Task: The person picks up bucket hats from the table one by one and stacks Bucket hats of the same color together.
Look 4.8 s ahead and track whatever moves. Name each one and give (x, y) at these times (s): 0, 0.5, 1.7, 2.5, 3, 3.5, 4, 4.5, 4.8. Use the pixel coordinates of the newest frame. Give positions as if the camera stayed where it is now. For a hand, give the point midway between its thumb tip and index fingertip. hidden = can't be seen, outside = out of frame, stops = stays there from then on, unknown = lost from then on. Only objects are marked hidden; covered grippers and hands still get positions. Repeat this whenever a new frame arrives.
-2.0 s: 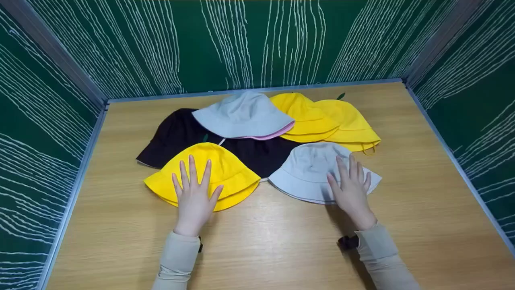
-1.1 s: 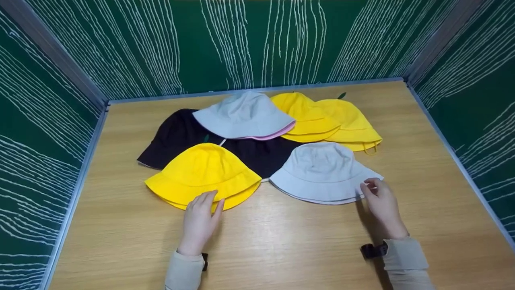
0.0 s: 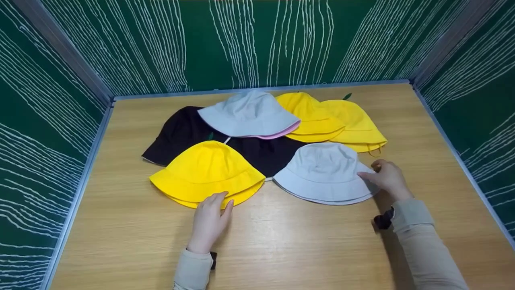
plain light gray bucket hat: (327, 173) (327, 174) (335, 163) (336, 166) (317, 181) (311, 187) (303, 185) (291, 189) (276, 196)
left hand: (242, 195) (244, 193) (256, 191) (256, 188) (266, 182) (277, 184) (265, 190) (250, 193) (238, 196)
right hand: (375, 169) (377, 173) (379, 150) (380, 148) (362, 162) (353, 167) (352, 165) (344, 174) (331, 186)

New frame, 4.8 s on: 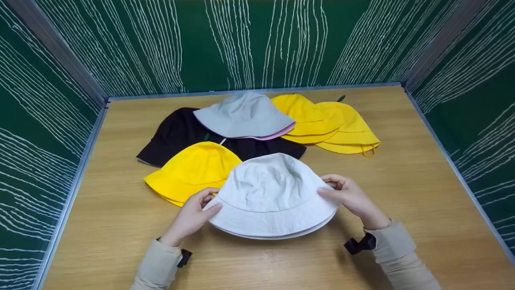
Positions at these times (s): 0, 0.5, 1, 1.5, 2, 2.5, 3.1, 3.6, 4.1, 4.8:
plain light gray bucket hat: (272, 196) (249, 204) (222, 212) (197, 218) (188, 224) stops
left hand: (233, 196) (210, 204) (183, 215) (159, 223) (150, 227) (149, 229) (152, 231) (150, 232) (149, 233) (183, 225)
right hand: (326, 186) (301, 196) (274, 206) (249, 210) (240, 215) (240, 218) (242, 217) (244, 216) (247, 214) (266, 205)

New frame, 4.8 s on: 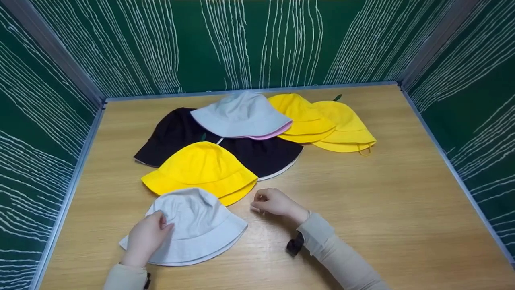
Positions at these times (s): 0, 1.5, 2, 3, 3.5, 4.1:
left hand: (179, 224) (273, 218) stops
right hand: (263, 204) (309, 176) (311, 135) (300, 120) (293, 119) (289, 112)

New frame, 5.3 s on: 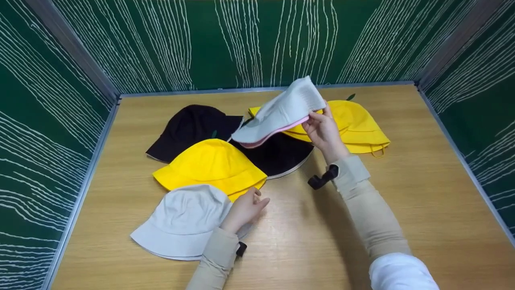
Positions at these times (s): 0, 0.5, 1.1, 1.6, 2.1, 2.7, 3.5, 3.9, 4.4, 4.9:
gray bucket hat with pink lining: (282, 114) (292, 128) (296, 150) (285, 157) (270, 171) (262, 181) (258, 187) (257, 190) (252, 192) (227, 199)
left hand: (275, 196) (249, 168) (251, 168) (240, 167) (238, 166) (244, 169) (225, 177) (218, 185) (207, 196) (179, 213)
right hand: (322, 101) (333, 111) (346, 135) (349, 147) (333, 167) (314, 169) (312, 179) (311, 181) (307, 185) (282, 188)

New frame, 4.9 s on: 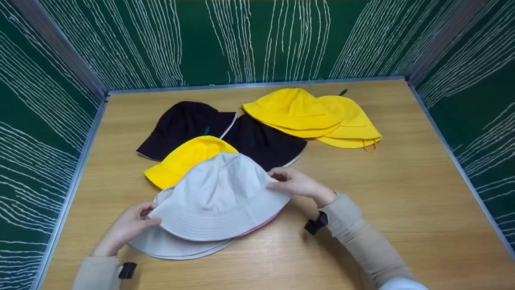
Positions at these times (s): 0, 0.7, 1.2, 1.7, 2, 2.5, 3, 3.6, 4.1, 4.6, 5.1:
gray bucket hat with pink lining: (221, 197) (192, 213) (192, 217) (186, 217) stops
left hand: (172, 211) (139, 231) (147, 228) (143, 225) (141, 226) (143, 225) (141, 222) (145, 223) (144, 210) (197, 211) (249, 208)
right hand: (276, 183) (247, 202) (248, 205) (243, 207) (241, 208) (243, 209) (242, 213) (244, 212) (257, 201) (287, 193) (313, 191)

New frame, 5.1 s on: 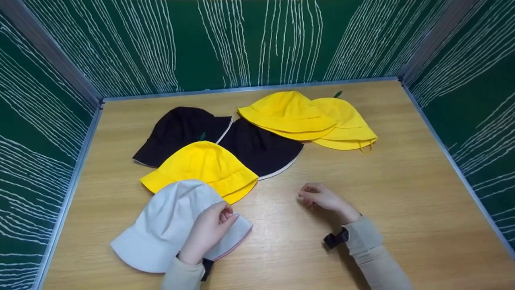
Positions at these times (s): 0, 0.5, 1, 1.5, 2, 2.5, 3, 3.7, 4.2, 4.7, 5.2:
yellow bucket hat with green sprout: (201, 167) (201, 167) (201, 167) (201, 167) (201, 167) (200, 168) (199, 168) (218, 154) (253, 152) (279, 175) (295, 181)
left hand: (247, 213) (264, 212) (265, 213) (264, 213) (264, 214) (264, 214) (263, 214) (264, 213) (262, 209) (240, 182) (263, 178)
right hand: (310, 194) (319, 191) (317, 186) (282, 166) (257, 170) (252, 174) (248, 170) (259, 148) (288, 144) (317, 160) (342, 173)

